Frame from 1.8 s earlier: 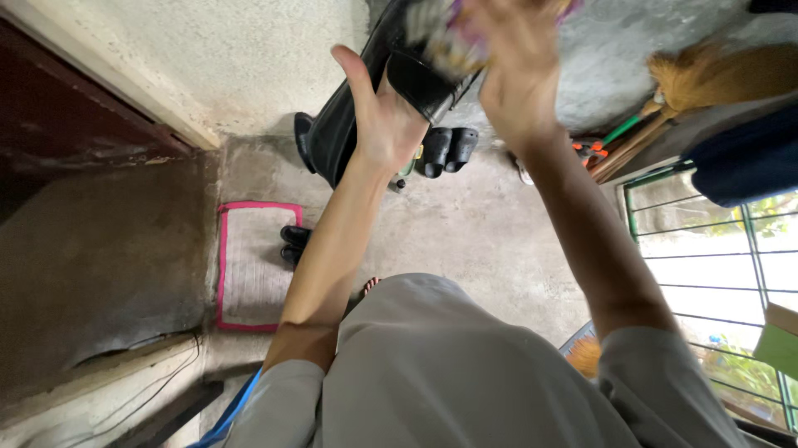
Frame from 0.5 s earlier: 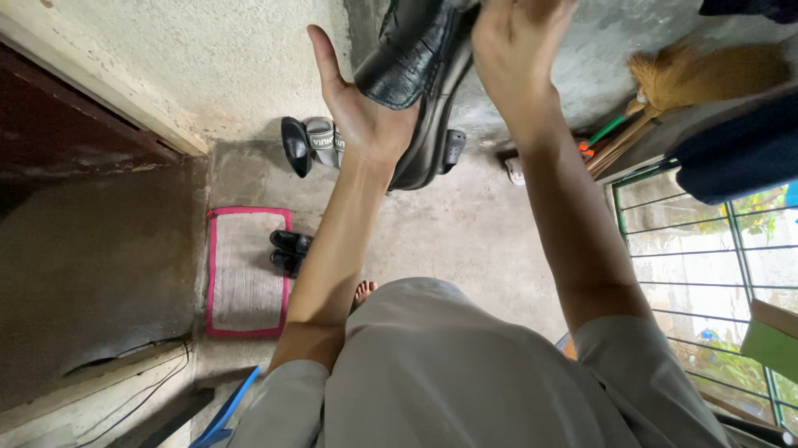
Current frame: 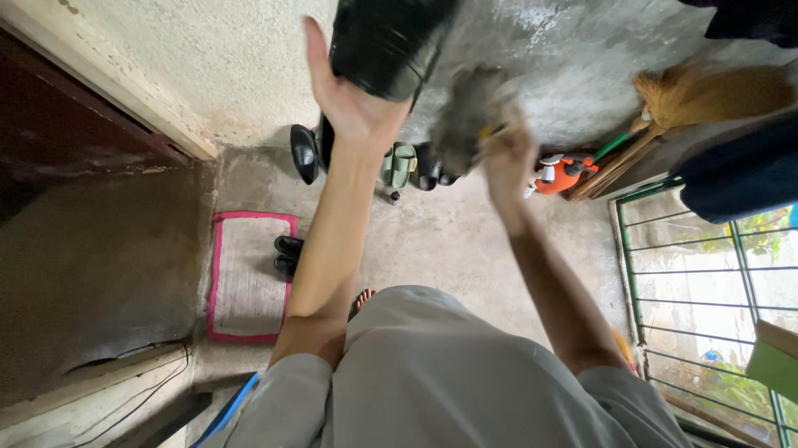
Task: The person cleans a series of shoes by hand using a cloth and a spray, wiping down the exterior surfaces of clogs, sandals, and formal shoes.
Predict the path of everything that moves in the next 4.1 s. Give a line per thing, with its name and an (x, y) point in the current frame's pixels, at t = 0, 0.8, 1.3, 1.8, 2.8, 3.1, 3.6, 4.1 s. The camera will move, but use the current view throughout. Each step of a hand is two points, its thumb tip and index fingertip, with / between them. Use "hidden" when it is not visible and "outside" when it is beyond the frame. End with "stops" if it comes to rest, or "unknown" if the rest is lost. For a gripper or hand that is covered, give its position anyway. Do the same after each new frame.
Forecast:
black leather dress shoe: (387, 50) (363, 129) (349, 136) (343, 135) (409, 82) (410, 65) (371, 89) (371, 112)
pink and yellow patterned cloth: (468, 118) (431, 84) (426, 87) (430, 90) (534, 80) (428, 151) (436, 65) (449, 73)
left hand: (314, 39)/(382, 6) (465, 130)/(468, 95) (470, 142)/(465, 88) (474, 139)/(474, 96) (439, 117)/(447, 99) (344, 31)/(397, 9) (351, 47)/(432, 24) (363, 81)/(433, 57)
right hand: (507, 126)/(500, 105) (450, 125)/(417, 123) (422, 139)/(415, 114) (433, 144)/(409, 132) (530, 105)/(551, 48) (452, 157)/(455, 126) (474, 94)/(449, 45) (467, 90)/(444, 68)

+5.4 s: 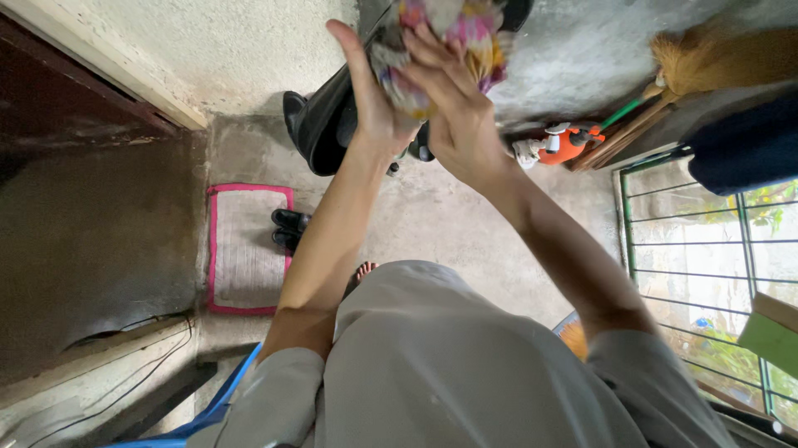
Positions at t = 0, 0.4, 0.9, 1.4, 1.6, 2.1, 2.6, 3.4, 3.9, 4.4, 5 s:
black leather dress shoe: (355, 90) (385, 74) (376, 96) (375, 98) (341, 120) (418, 57) (361, 27) (349, 21) (365, 36) (350, 74) (349, 106)
pink and yellow patterned cloth: (449, 50) (488, 35) (473, 28) (472, 28) (413, 58) (524, 24) (391, 149) (416, 140) (416, 49) (424, 18) (422, 45)
left hand: (331, 40)/(427, 7) (363, 42)/(437, 22) (474, 130)/(461, 67) (460, 123)/(447, 70) (438, 111)/(441, 81) (367, 53)/(415, 36) outside outside (297, 21)/outside (394, 51)/(436, 24) (459, 104)/(466, 68)
right hand: (452, 99)/(417, 71) (551, 64)/(521, 27) (524, 46)/(494, 1) (486, 72)/(452, 32) (424, 110)/(393, 96) (550, 27)/outside (424, 164)/(402, 145) (460, 142)/(434, 102) (425, 101)/(391, 78) (470, 62)/(429, 24) (434, 87)/(407, 77)

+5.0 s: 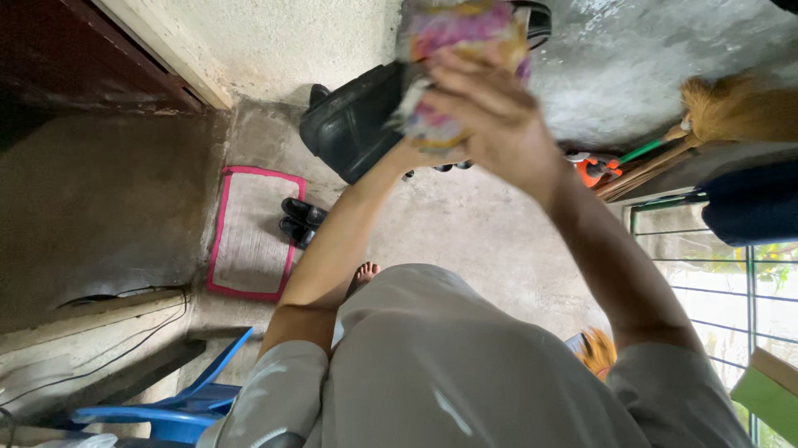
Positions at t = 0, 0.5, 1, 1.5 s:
black leather dress shoe: (374, 109) (379, 114) (404, 99) (446, 63)
pink and yellow patterned cloth: (459, 60) (464, 73) (491, 78) (503, 78)
left hand: (485, 121)/(495, 87) (466, 97)/(481, 71) (490, 143)/(492, 97) (397, 21)/(461, 15)
right hand: (464, 102)/(440, 90) (473, 117)/(443, 114) (539, 102)/(509, 62) (509, 124)/(526, 67)

